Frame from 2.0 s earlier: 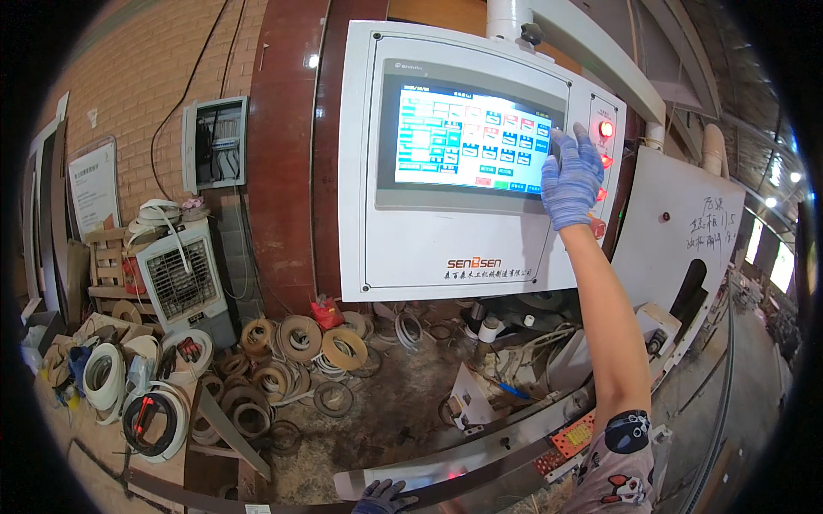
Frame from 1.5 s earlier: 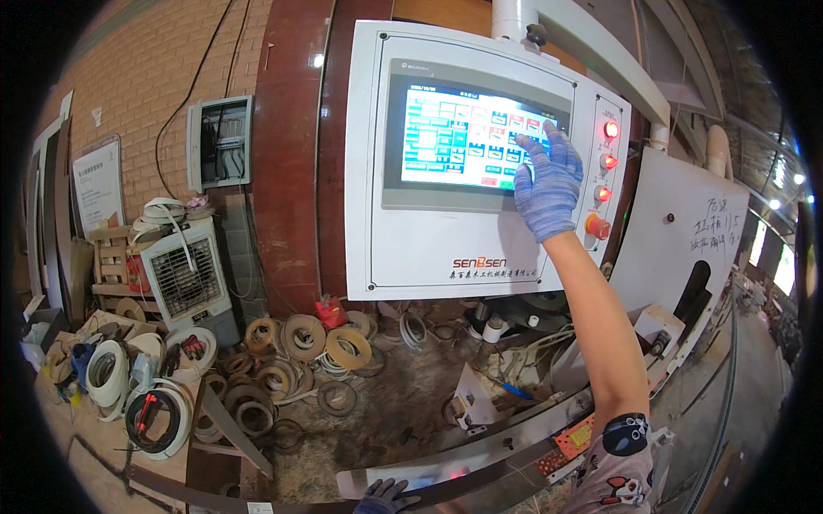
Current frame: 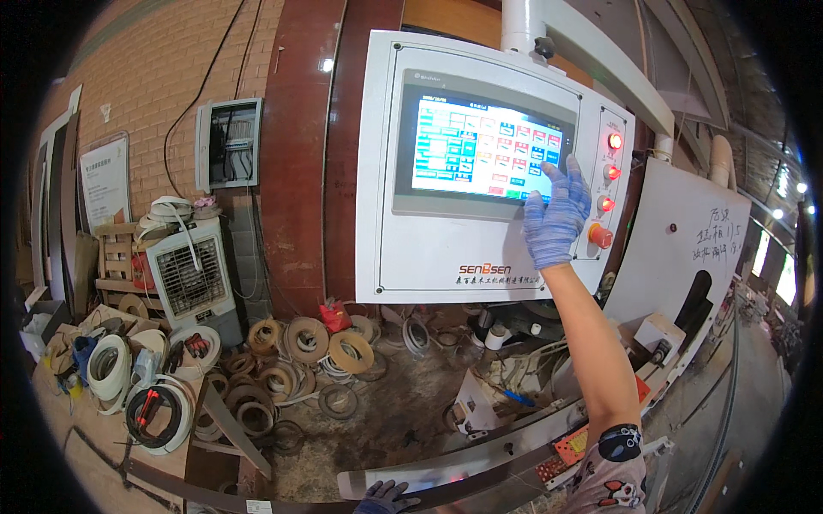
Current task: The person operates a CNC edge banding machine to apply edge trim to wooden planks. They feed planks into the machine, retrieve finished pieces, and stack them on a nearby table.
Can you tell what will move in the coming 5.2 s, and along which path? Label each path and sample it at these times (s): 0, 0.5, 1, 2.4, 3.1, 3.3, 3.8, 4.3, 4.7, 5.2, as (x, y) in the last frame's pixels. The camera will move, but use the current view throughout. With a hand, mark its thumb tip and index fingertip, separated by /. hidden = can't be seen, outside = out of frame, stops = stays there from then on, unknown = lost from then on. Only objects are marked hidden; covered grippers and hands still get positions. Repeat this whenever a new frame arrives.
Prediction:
dark brown plank with white label: (366, 509) (391, 504) (396, 509) (414, 503) (486, 473) (497, 470) (514, 459) stops
left hand: outside/(421, 497) (408, 512)/(418, 497) outside/(417, 501) outside/(318, 508) outside outside outside outside unknown
right hand: (537, 195)/(546, 167) (505, 395)/(517, 370) (428, 512)/(462, 502) (510, 477)/(533, 470) (463, 488)/(492, 485) (433, 499)/(465, 494) outside/(414, 505) outside unknown

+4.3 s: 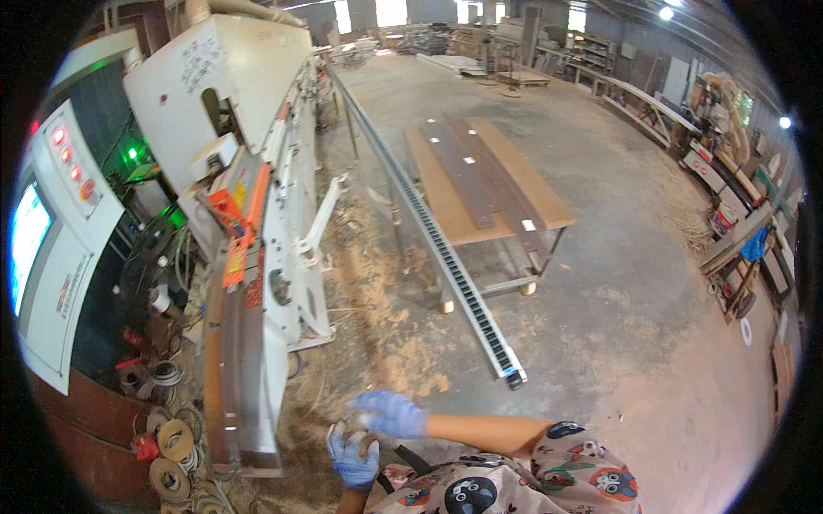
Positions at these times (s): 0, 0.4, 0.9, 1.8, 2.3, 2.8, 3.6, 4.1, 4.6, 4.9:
long dark brown plank with white label: (494, 180) (494, 180) (494, 180) (497, 211) (526, 217) (512, 322) outside outside (286, 495) (279, 476)
narrow dark brown plank: (504, 171) (504, 171) (504, 171) (501, 179) (502, 192) stops
left hand: (377, 444)/(362, 434) (539, 346)/(528, 324) (542, 269)/(520, 270) (531, 323)/(527, 333) (565, 353)/(560, 359) (609, 457)/(596, 466) outside outside outside outside
right hand: (361, 420)/(346, 404) (560, 369)/(554, 364) (606, 343)/(603, 343) (540, 240)/(545, 228) (534, 266)/(531, 246) (509, 224)/(496, 238) (400, 291)/(378, 301) (289, 419)/(286, 438) (267, 435)/(265, 432) (267, 426)/(255, 395)

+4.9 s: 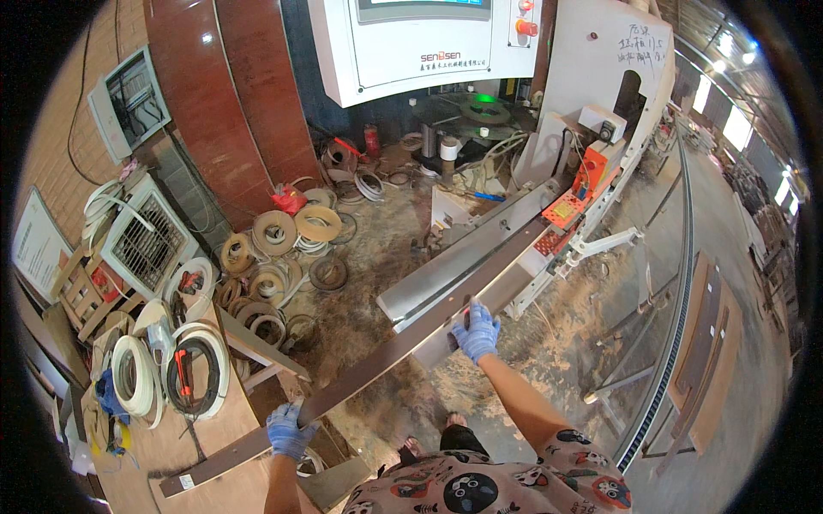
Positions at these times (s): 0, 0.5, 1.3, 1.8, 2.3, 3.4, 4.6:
long dark brown plank with white label: (392, 350) (411, 324) (437, 305) (442, 304) (443, 302) (450, 299) (488, 269)
left hand: (319, 427)/(300, 400) (342, 383)/(323, 361) (443, 127)/(451, 89) outside outside outside (460, 308)/(469, 287)
right hand: (453, 323)/(474, 297) (464, 300)/(485, 276) (467, 309)/(477, 278) (466, 311)/(476, 279) (463, 310)/(474, 278) (464, 310)/(475, 279) (505, 269)/(519, 247)

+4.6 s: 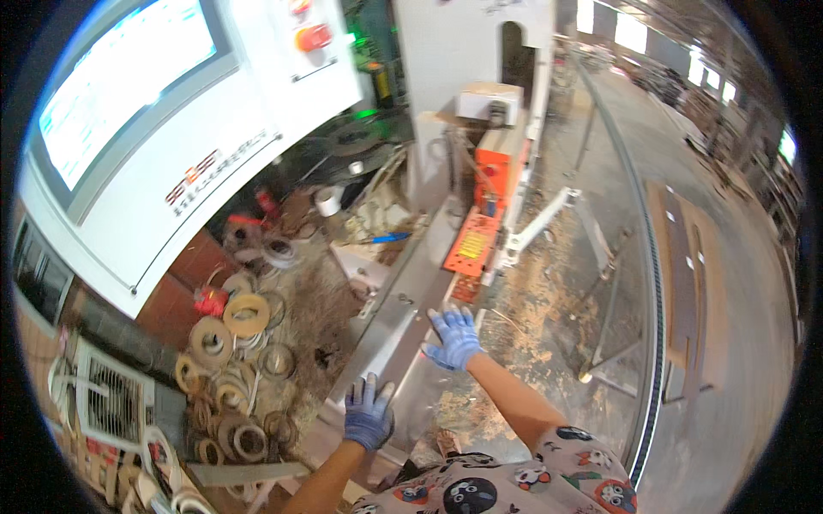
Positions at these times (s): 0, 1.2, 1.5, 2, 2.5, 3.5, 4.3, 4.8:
long dark brown plank with white label: (406, 347) (407, 279) (407, 279) (407, 279) (407, 279) (407, 279) hidden hidden
dark brown plank with pale edge: (687, 276) (687, 276) (687, 276) (683, 285) (711, 319) outside (357, 460) (372, 441)
narrow dark brown plank: (703, 293) (703, 293) (703, 293) (703, 293) (702, 334) (701, 326) stops
left hand: (391, 411)/(390, 386) (650, 489)/(652, 466) (664, 431)/(652, 414) (669, 388)/(663, 388) (689, 422)/(683, 422) outside outside (380, 479)/(364, 460)
right hand: (423, 345)/(431, 309) outside outside (662, 483)/(658, 484) (682, 432)/(674, 430) (608, 469)/(590, 480) (359, 469)/(352, 471) (489, 437)/(480, 431)

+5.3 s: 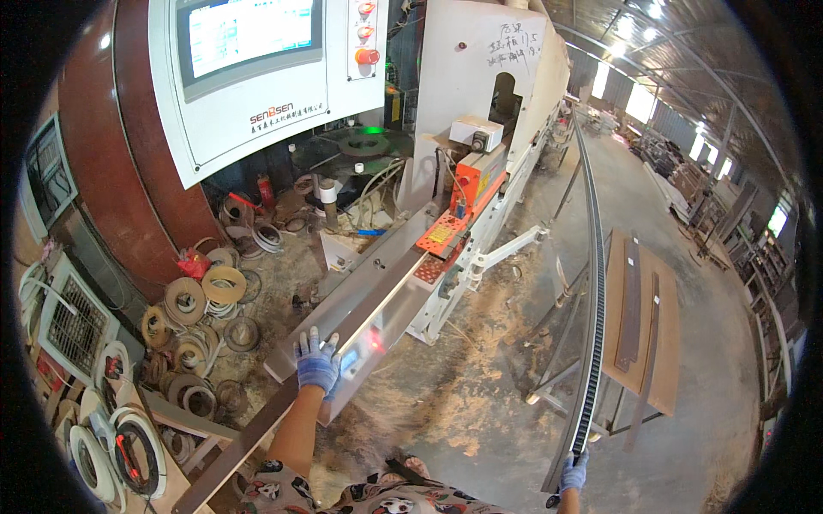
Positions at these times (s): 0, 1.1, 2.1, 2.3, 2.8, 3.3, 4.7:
dark brown plank with pale edge: (328, 357) (330, 343) (334, 337) (338, 336) (353, 320) (400, 275) (442, 262)
narrow dark brown plank: (651, 353) (651, 353) (651, 353) (651, 353) (651, 353) (651, 353) (620, 366)
long roller support rail: (599, 270) (601, 278) (554, 277) (552, 281) (555, 278) (548, 293) (563, 269)
left hand: (339, 357)/(335, 334) (345, 350)/(340, 330) (345, 351)/(340, 328) (344, 351)/(339, 329) (345, 350)/(340, 328) (367, 316)/(363, 298) (527, 431)/(518, 408)
right hand: (568, 456)/(586, 449) (577, 450)/(571, 455) (501, 428)/(486, 429) (498, 428)/(487, 430) (495, 431)/(486, 433) (487, 427)/(475, 432) (583, 427)/(573, 430)

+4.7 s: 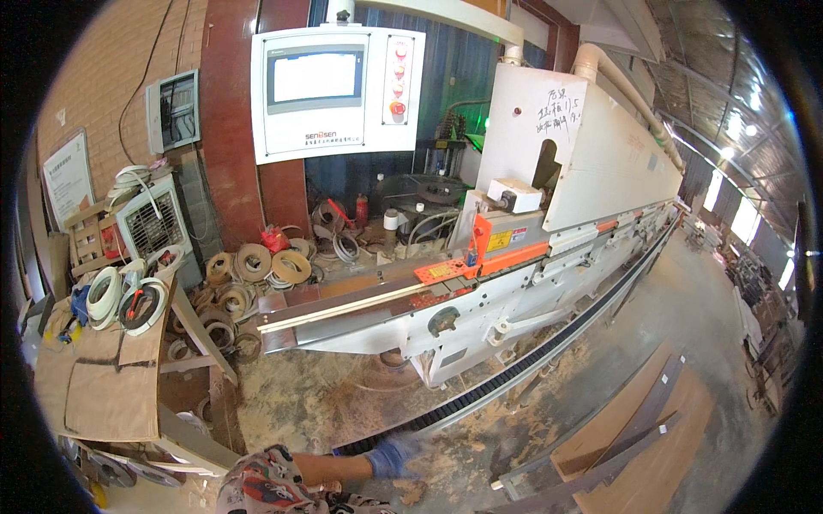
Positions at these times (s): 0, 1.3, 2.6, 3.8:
narrow dark brown plank: (585, 481) (272, 375) (291, 314) (301, 308)
left hand: (419, 472)/(427, 448) (276, 409)/(283, 382) (304, 337)/(311, 324) (327, 323)/(334, 307)
right hand: outside (323, 401)/(313, 399) (356, 443)/(370, 433) (360, 449)/(378, 439)

